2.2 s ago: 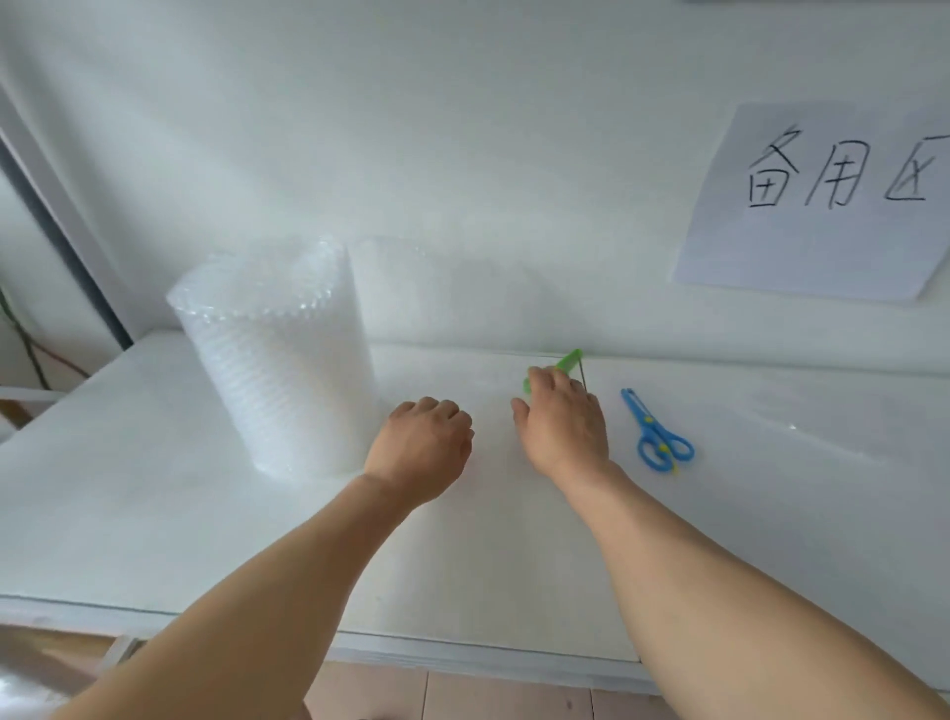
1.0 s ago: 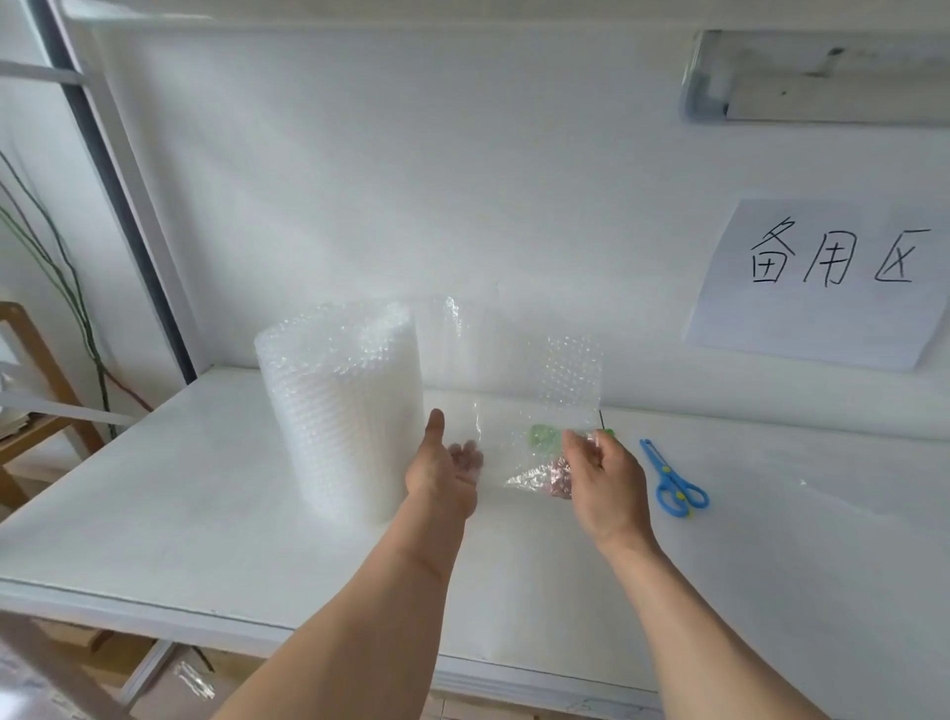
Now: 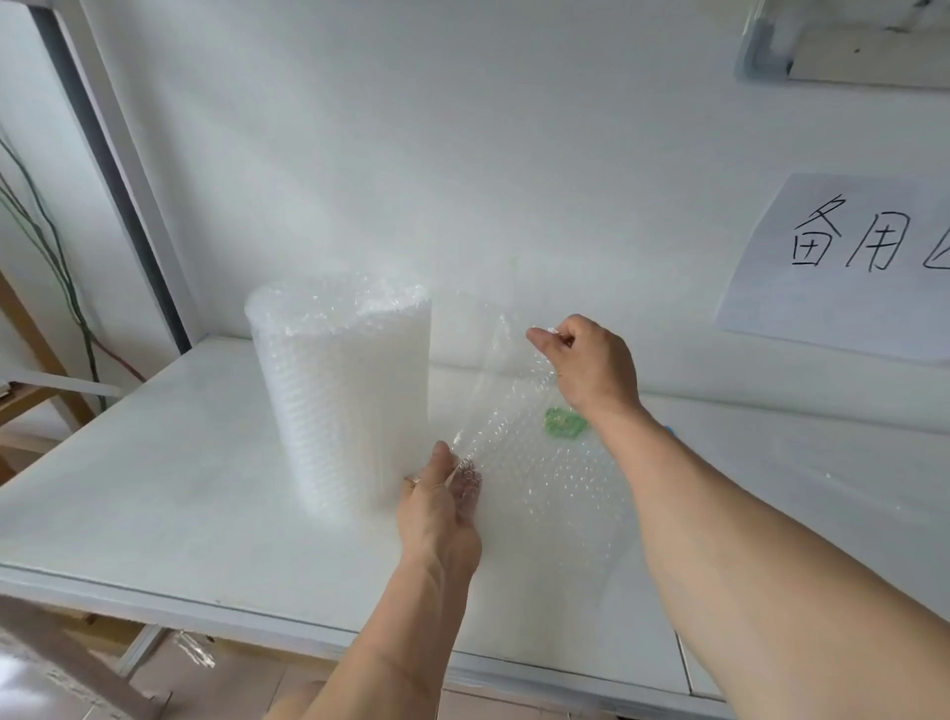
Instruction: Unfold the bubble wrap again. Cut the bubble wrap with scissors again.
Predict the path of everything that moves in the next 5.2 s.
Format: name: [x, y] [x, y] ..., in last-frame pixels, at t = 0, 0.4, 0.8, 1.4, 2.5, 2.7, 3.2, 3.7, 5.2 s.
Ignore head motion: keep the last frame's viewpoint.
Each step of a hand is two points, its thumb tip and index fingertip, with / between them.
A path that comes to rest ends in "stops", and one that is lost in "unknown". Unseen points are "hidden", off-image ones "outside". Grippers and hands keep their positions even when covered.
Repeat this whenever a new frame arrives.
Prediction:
roll of clear bubble wrap: [349, 395] [322, 386] [314, 389] stops
blue scissors: [693, 468] [693, 468] [693, 468] [687, 464] [655, 472] [643, 475] [598, 510] [589, 517] [565, 498]
left hand: [452, 446]/[443, 464] [472, 452]/[469, 452] [486, 457]/[479, 452] [502, 445]/[495, 446] [522, 440]/[519, 453] [539, 438]/[536, 445] [548, 448]/[546, 449] [543, 441]/[543, 449] [533, 447]/[534, 459]
right hand: [534, 326]/[555, 353] [524, 333]/[542, 357] [558, 337]/[577, 334] [685, 475]/[696, 474] [654, 477]/[655, 482] [635, 479]/[636, 484] [612, 514]/[588, 531] [602, 524]/[581, 540] [564, 496]/[560, 518]

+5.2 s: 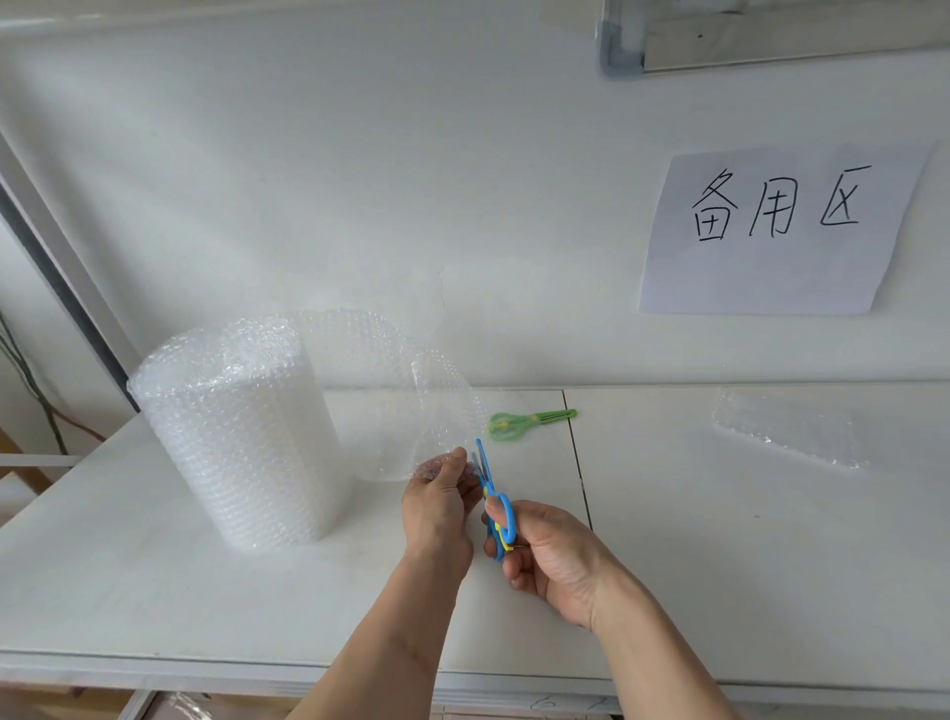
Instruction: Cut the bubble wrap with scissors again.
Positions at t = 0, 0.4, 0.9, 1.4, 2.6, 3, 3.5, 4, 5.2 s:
blue scissors: [493, 500] [492, 499] [494, 492] [490, 490] [486, 482] [489, 478] [487, 478] stops
right hand: [483, 499]/[484, 521] [481, 506]/[482, 524] [484, 493]/[482, 515] [475, 494]/[481, 514] [473, 483]/[481, 507] [477, 472]/[471, 502] [474, 476]/[478, 502] [470, 478]/[470, 500] [469, 477]/[468, 495]

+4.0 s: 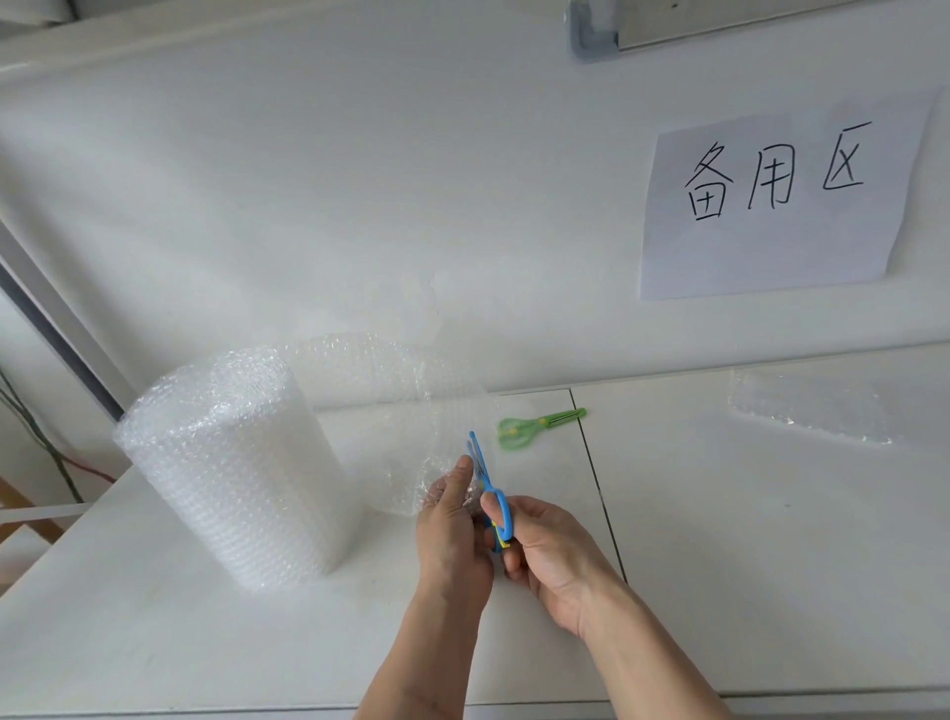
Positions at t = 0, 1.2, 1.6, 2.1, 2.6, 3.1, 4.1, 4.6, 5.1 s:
blue scissors: [491, 493] [492, 487] [491, 481] [494, 475] [485, 479] [486, 469] [487, 458] [487, 450] [484, 460]
right hand: [478, 495]/[480, 518] [477, 494]/[478, 513] [479, 488]/[477, 505] [484, 471]/[475, 502] [476, 489]/[460, 495] [472, 478]/[468, 499] [471, 469]/[472, 497] [473, 457]/[469, 480] [472, 470]/[457, 489]

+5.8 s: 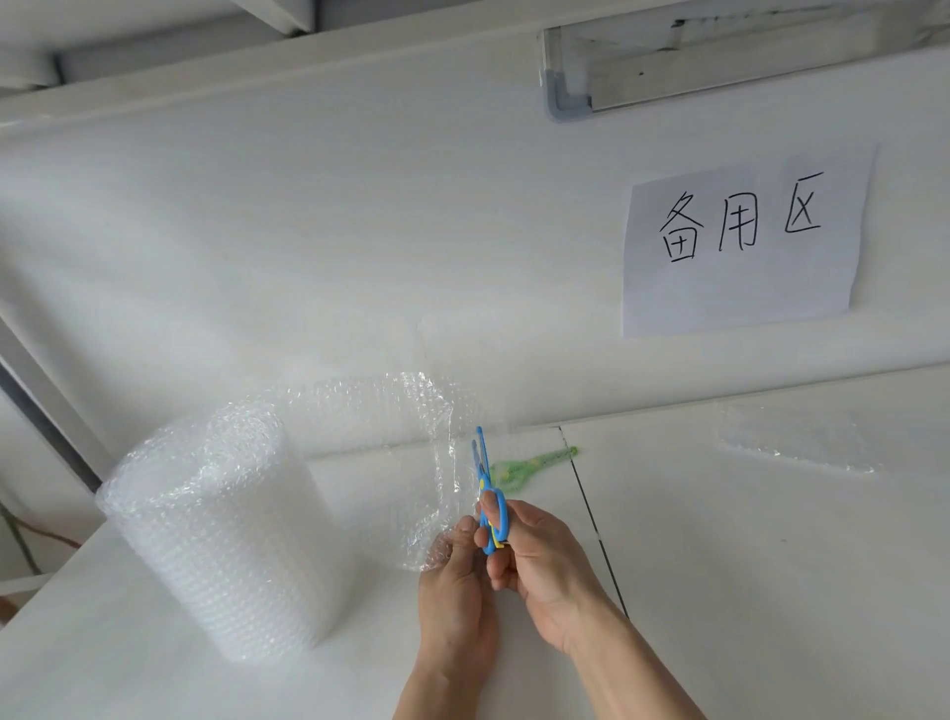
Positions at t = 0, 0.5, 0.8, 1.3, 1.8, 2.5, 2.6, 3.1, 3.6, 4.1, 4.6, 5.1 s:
blue scissors: [488, 491] [486, 488] [483, 494] [476, 503] [482, 501] [481, 476] [479, 472] [481, 461] [482, 447] [482, 433] [480, 414] [488, 397]
left hand: [479, 525]/[486, 540] [474, 524]/[485, 533] [472, 527]/[489, 521] [471, 524]/[488, 533] [473, 523]/[480, 547] [473, 522]/[485, 528] [473, 522]/[488, 523] [473, 522]/[490, 515] [472, 522]/[487, 519] [475, 525]/[484, 525] stops
right hand: [479, 493]/[473, 520] [476, 487]/[464, 514] [473, 497]/[461, 529] [461, 513]/[455, 535] [464, 518]/[459, 536] [464, 487]/[460, 499] [465, 484]/[456, 494] [470, 465]/[464, 488] [473, 445]/[466, 474] [471, 428]/[467, 456] [471, 411]/[466, 436] [476, 404]/[473, 419]

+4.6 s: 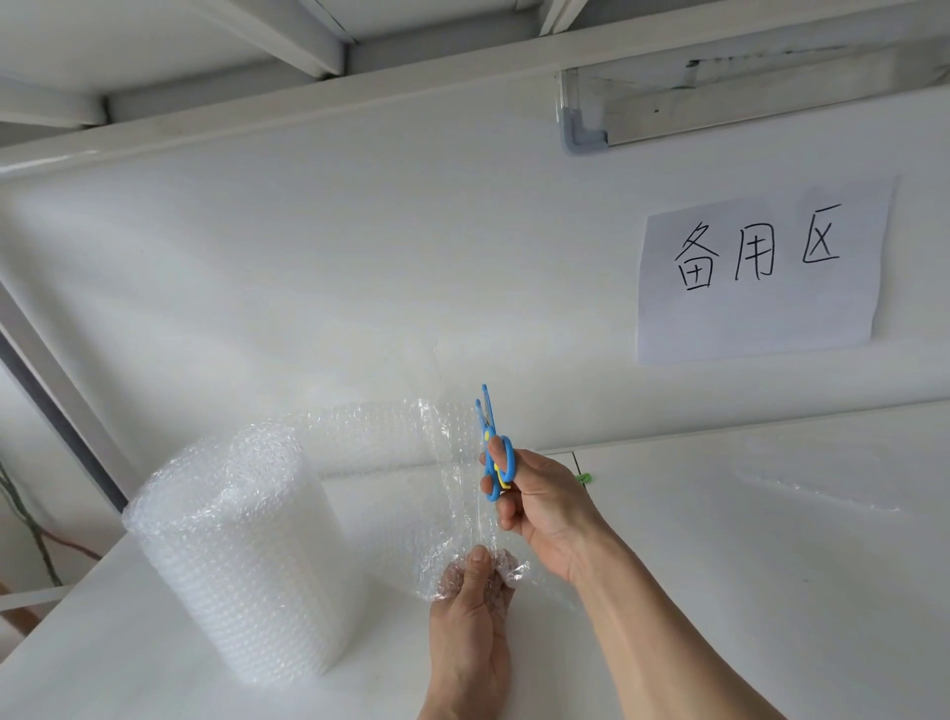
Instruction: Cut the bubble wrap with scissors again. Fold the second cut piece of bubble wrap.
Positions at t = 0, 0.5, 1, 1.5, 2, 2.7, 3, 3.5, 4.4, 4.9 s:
roll of clear bubble wrap: [245, 554] [246, 554] [242, 551] [231, 556] [228, 557] [244, 548] [255, 535] stops
blue scissors: [494, 442] [502, 426] [568, 482] [600, 495] [580, 497] [585, 490] stops
cut piece of clear bubble wrap: hidden [547, 600] [561, 612] [567, 603] [572, 602] [575, 642] [578, 692] outside [558, 719] [558, 702]
left hand: [488, 554]/[497, 559] [487, 552]/[496, 559] [475, 547]/[483, 550] [475, 542]/[484, 544] [478, 541]/[491, 547] [494, 547]/[506, 556] [523, 593]/[496, 561] outside/[534, 708] [525, 717]/outside [511, 705]/[501, 696]
right hand: [485, 440]/[479, 464] [490, 432]/[487, 446] [551, 498]/[566, 507] [609, 514]/[629, 512] [599, 504]/[602, 507] [552, 581]/[548, 568] [572, 619]/[564, 613] [605, 695]/[587, 682] [633, 668]/[654, 701] [615, 657]/[628, 617]

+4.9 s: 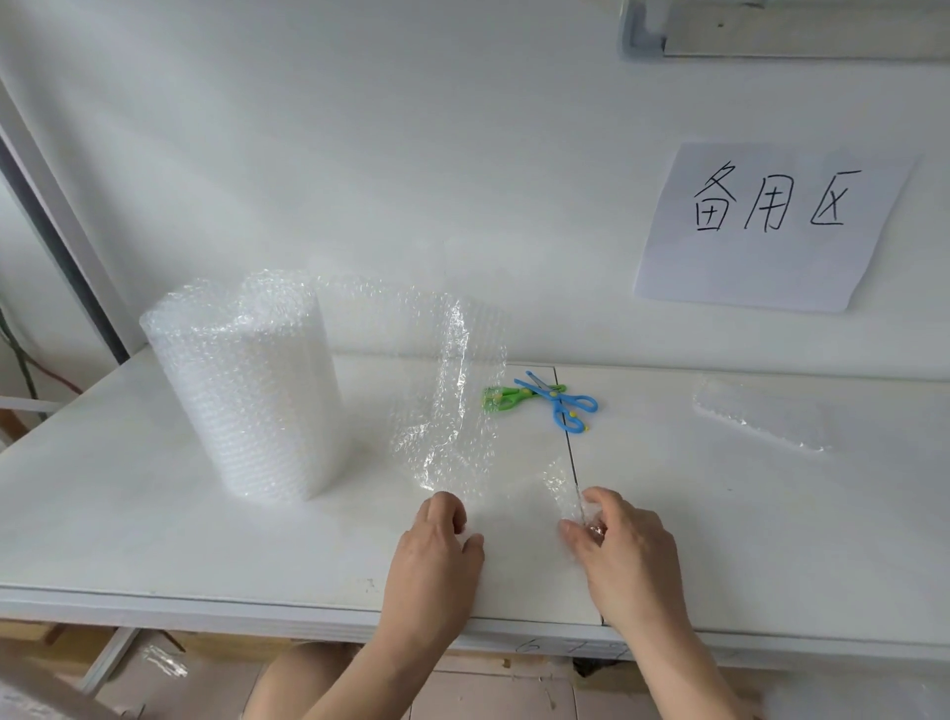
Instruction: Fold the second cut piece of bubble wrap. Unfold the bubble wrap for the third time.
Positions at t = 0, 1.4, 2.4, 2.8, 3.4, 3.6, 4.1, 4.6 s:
cut piece of clear bubble wrap: [520, 520] [525, 539] [697, 452] [778, 393] [764, 406] stops
left hand: [470, 540]/[464, 530] [496, 541]/[478, 489] [616, 467]/[603, 471] [709, 406]/[693, 411] [681, 417]/[670, 418] [620, 435]/[608, 441] [459, 441]/[452, 424] [412, 399]/[411, 444]
right hand: [563, 518]/[580, 493] [540, 538]/[594, 515] [728, 463]/[727, 464] [813, 408]/[820, 408] [779, 411]/[798, 395] [690, 420]/[693, 411] [485, 398]/[497, 397] [493, 398]/[486, 419]

